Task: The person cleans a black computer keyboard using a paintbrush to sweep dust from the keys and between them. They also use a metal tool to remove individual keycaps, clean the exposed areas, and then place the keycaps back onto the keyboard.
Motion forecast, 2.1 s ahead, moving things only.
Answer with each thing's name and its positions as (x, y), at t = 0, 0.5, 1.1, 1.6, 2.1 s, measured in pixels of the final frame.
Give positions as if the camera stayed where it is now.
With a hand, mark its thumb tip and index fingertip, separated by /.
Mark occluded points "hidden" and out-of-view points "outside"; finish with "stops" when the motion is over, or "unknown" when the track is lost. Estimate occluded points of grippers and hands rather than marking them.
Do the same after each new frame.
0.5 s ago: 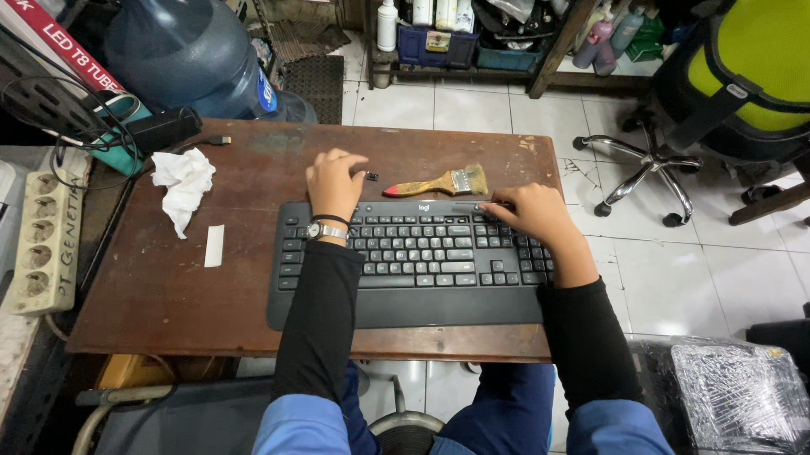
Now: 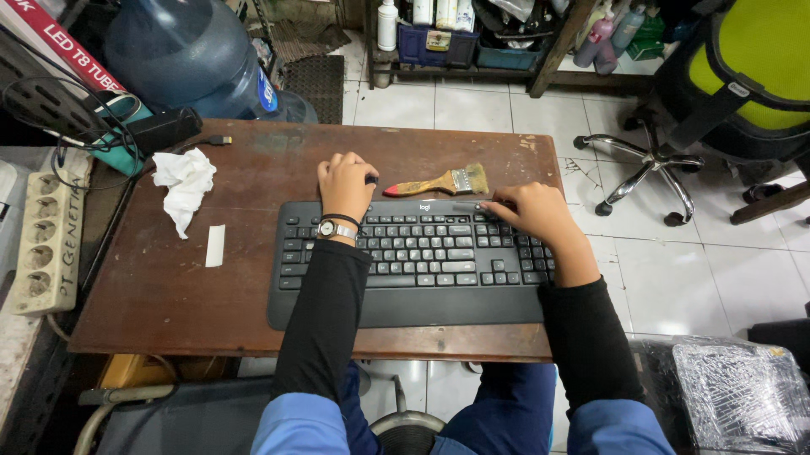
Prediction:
small black keycap: (371, 178) (384, 168) (381, 181) stops
left hand: (371, 187)/(375, 178) (383, 167)/(387, 168) (373, 169)/(379, 164) (352, 192)/(355, 181) (366, 187)/(370, 172)

